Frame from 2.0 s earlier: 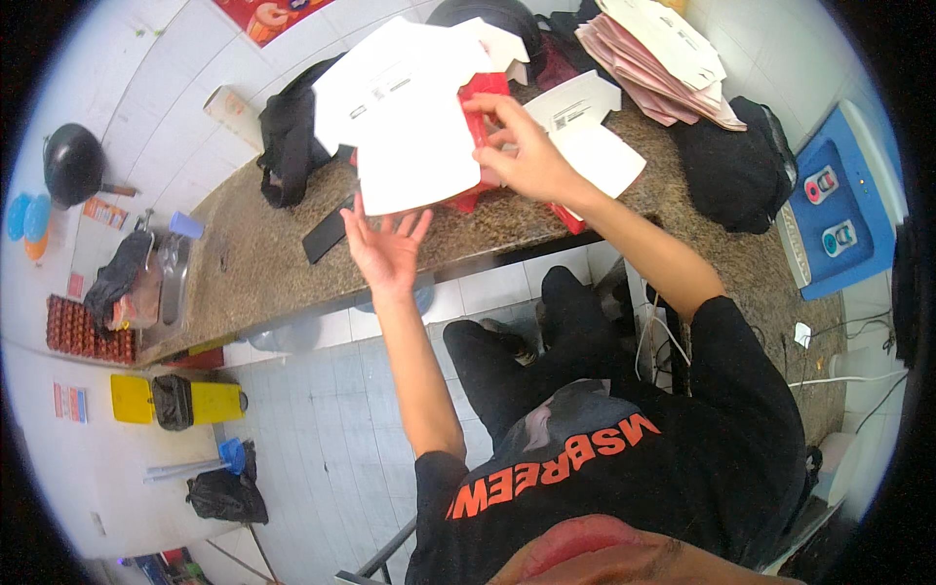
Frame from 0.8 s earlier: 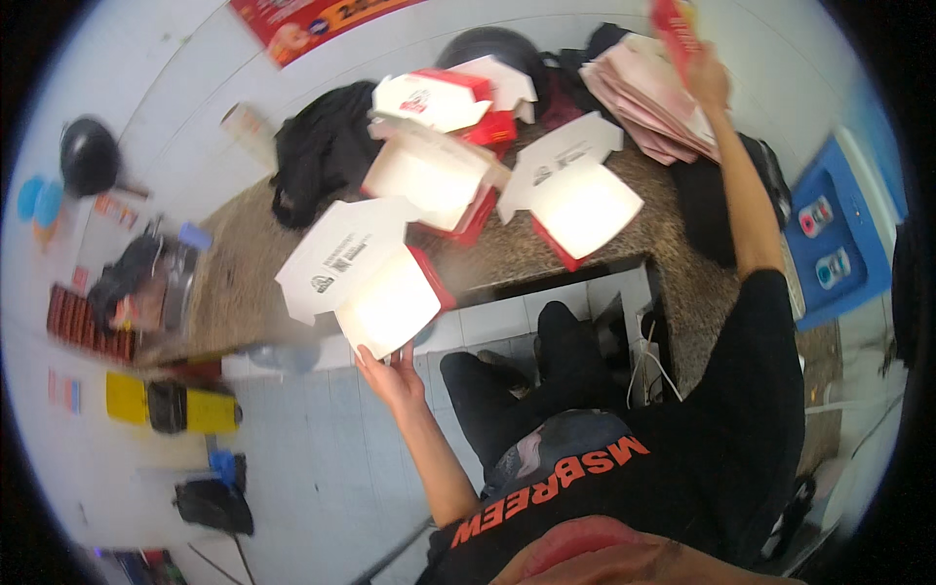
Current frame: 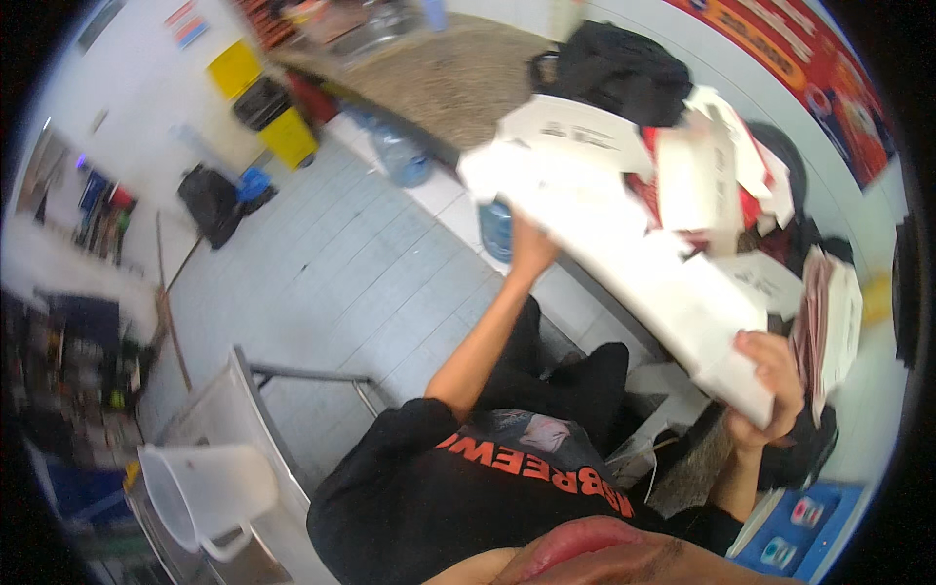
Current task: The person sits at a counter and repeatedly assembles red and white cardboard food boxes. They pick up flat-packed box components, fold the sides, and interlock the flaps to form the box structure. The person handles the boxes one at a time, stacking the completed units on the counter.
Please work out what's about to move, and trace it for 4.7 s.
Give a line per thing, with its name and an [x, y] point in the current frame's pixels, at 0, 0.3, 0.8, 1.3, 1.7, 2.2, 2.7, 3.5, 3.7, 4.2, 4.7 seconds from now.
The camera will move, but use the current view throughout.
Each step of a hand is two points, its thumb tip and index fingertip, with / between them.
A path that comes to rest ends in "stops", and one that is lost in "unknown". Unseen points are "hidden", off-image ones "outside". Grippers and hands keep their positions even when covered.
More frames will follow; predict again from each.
red and white cardboard food box: [578, 146] [568, 175] [545, 146] [585, 153] stops
red and white cardboard food box: [629, 271] [536, 377] [543, 375] [567, 387] [538, 406] [563, 424] [561, 424] [519, 286] [552, 332] [560, 352] [495, 338]
left hand: [566, 218]/[528, 177] [565, 221]/[527, 176] [542, 192]/[529, 184] [503, 256]/[521, 215] [521, 422]/[519, 427] [551, 418]/[557, 428] [550, 420]/[559, 426] [500, 359]/[489, 326] [498, 377]/[495, 343] [514, 367]/[502, 331] [445, 348]/[448, 338]
right hand: [739, 389]/[760, 369] [658, 376]/[658, 377] [660, 393]/[660, 390] [648, 396]/[648, 391] [600, 405]/[600, 394] [591, 406]/[592, 405] [582, 403]/[581, 406] [517, 361]/[501, 353] [535, 347]/[529, 335] [520, 368]/[532, 354] [607, 317]/[590, 304]

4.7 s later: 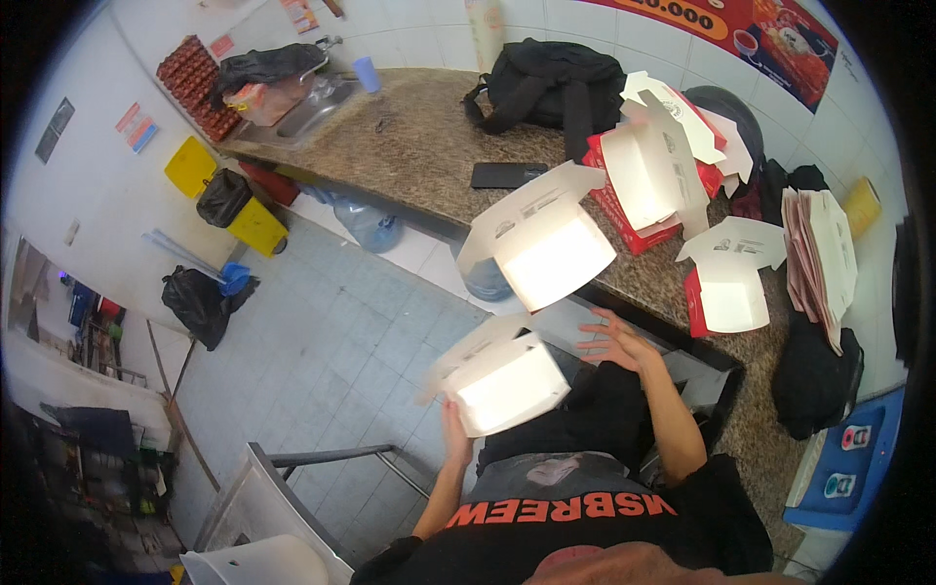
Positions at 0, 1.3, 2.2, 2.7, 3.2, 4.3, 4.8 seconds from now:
red and white cardboard food box: [500, 380] [486, 377] [484, 358] [520, 384] [522, 414] [526, 403] [541, 377]
left hand: [454, 403]/[455, 392] [445, 407]/[448, 399] [447, 381]/[480, 381] [498, 408]/[507, 385] [537, 439]/[543, 436] [521, 402]/[532, 412] [548, 428]/[544, 417]
right hand: [601, 329]/[582, 321] [496, 227]/[493, 222] [570, 354]/[541, 339] [559, 400]/[555, 398] [559, 421]/[552, 410] [558, 389]/[562, 388] [556, 426]/[560, 408]

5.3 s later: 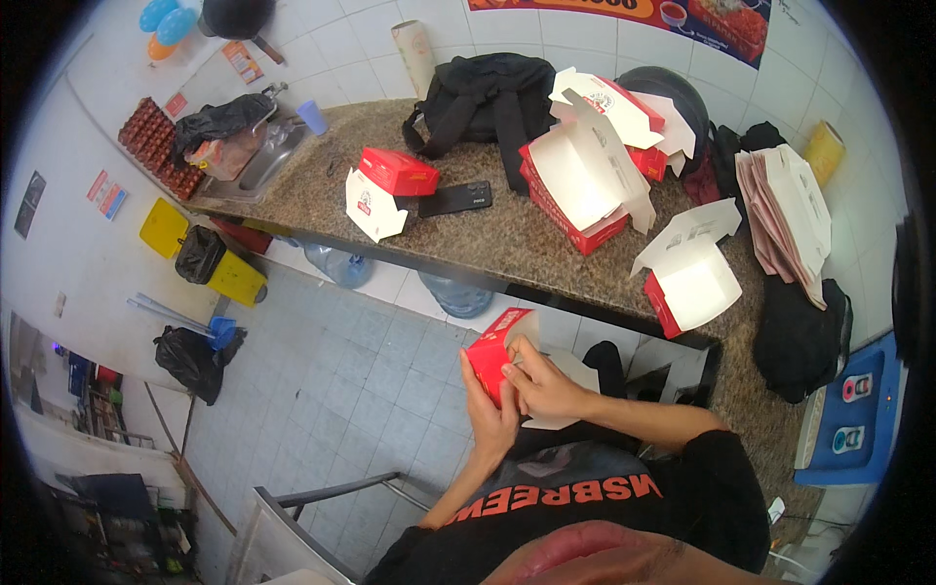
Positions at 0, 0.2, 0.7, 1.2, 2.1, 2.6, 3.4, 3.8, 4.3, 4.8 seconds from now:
red and white cardboard food box: [512, 358] [502, 349] [501, 351] [426, 112] [428, 155] stops
left hand: [508, 378]/[462, 351] [486, 371]/[448, 347] [474, 370]/[436, 345] [513, 401]/[496, 381] [507, 412]/[493, 390] stops
right hand: [504, 371]/[509, 365] [494, 362]/[502, 360] [477, 356]/[479, 352] [435, 126]/[447, 102] [781, 215]/[785, 210] [789, 209]/[794, 211] [797, 196]/[793, 197] [789, 194]/[794, 198] [787, 194]/[786, 166] [782, 179]/[772, 147]

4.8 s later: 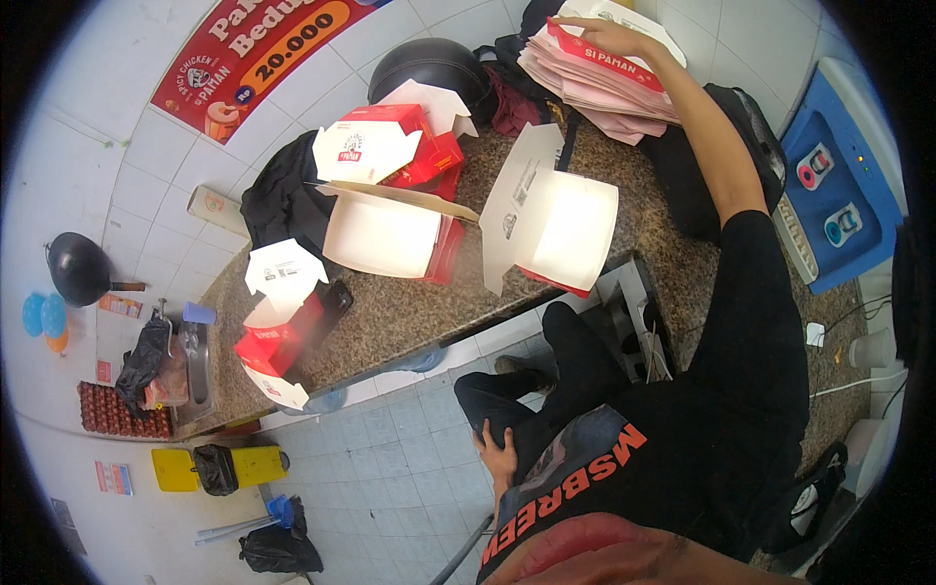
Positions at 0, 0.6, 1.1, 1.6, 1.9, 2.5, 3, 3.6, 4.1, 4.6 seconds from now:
red and white cardboard food box: [614, 44] [619, 42] [605, 25] [331, 322] [458, 474] [524, 480] [504, 485] [420, 499] [348, 484] [410, 466]
left hand: [508, 429]/[485, 419] [509, 428]/[486, 419] [508, 430]/[485, 420] [446, 460]/[380, 496] [486, 515]/[483, 507] [519, 469]/[537, 462] [510, 504]/[497, 484] [489, 457]/[441, 455] [432, 470]/[396, 471] [423, 486]/[394, 486]
right hand: [584, 39]/[550, 20] [574, 38]/[561, 18] [600, 37]/[588, 15] [461, 344]/[421, 380] [498, 494]/[486, 507] [512, 449]/[529, 441] [504, 469]/[524, 444] [448, 439]/[446, 434] [385, 454]/[391, 449] [436, 462]/[427, 457]

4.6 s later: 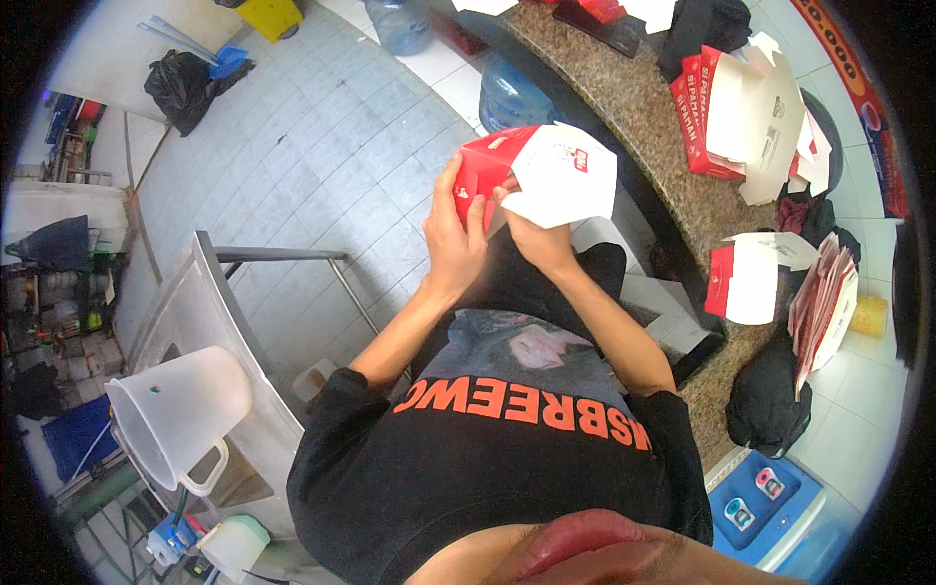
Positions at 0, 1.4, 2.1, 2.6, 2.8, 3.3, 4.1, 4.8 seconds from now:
red and white cardboard food box: [529, 175] [530, 276] [523, 287] [538, 236] [523, 233] [569, 234] [562, 123] outside
left hand: [477, 194]/[457, 156] [527, 310]/[535, 305] [532, 299]/[526, 315] [524, 271]/[527, 265] [527, 289]/[526, 273] [560, 238]/[547, 185] [527, 203]/[481, 143] [505, 255]/[499, 219]
right hand: [498, 195]/[503, 183] [546, 303]/[550, 287] [551, 273]/[547, 260] [567, 252]/[568, 247] [545, 289]/[562, 250] [583, 216]/[570, 211] [593, 128]/[579, 101] [855, 141]/[859, 134]

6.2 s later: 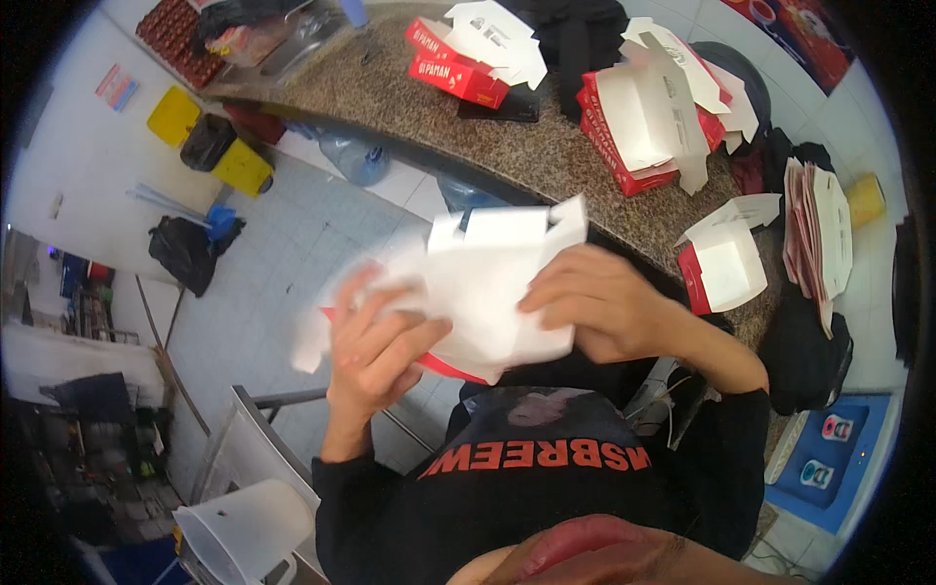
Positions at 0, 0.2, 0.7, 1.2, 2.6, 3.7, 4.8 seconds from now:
red and white cardboard food box: [468, 300] [491, 362] [557, 364] [571, 388] [460, 298] [515, 306] [555, 358]
left hand: [431, 346]/[440, 323] [471, 390]/[473, 378] [537, 372]/[544, 376] [549, 373]/[563, 382] [443, 322]/[418, 298] [460, 315]/[479, 320] [528, 377]/[533, 388]
right hand: [556, 332]/[542, 318] [539, 362]/[527, 347] [581, 339]/[576, 329] [558, 360]/[564, 365] [465, 303]/[467, 296] [579, 363]/[561, 359] [533, 357]/[524, 331]

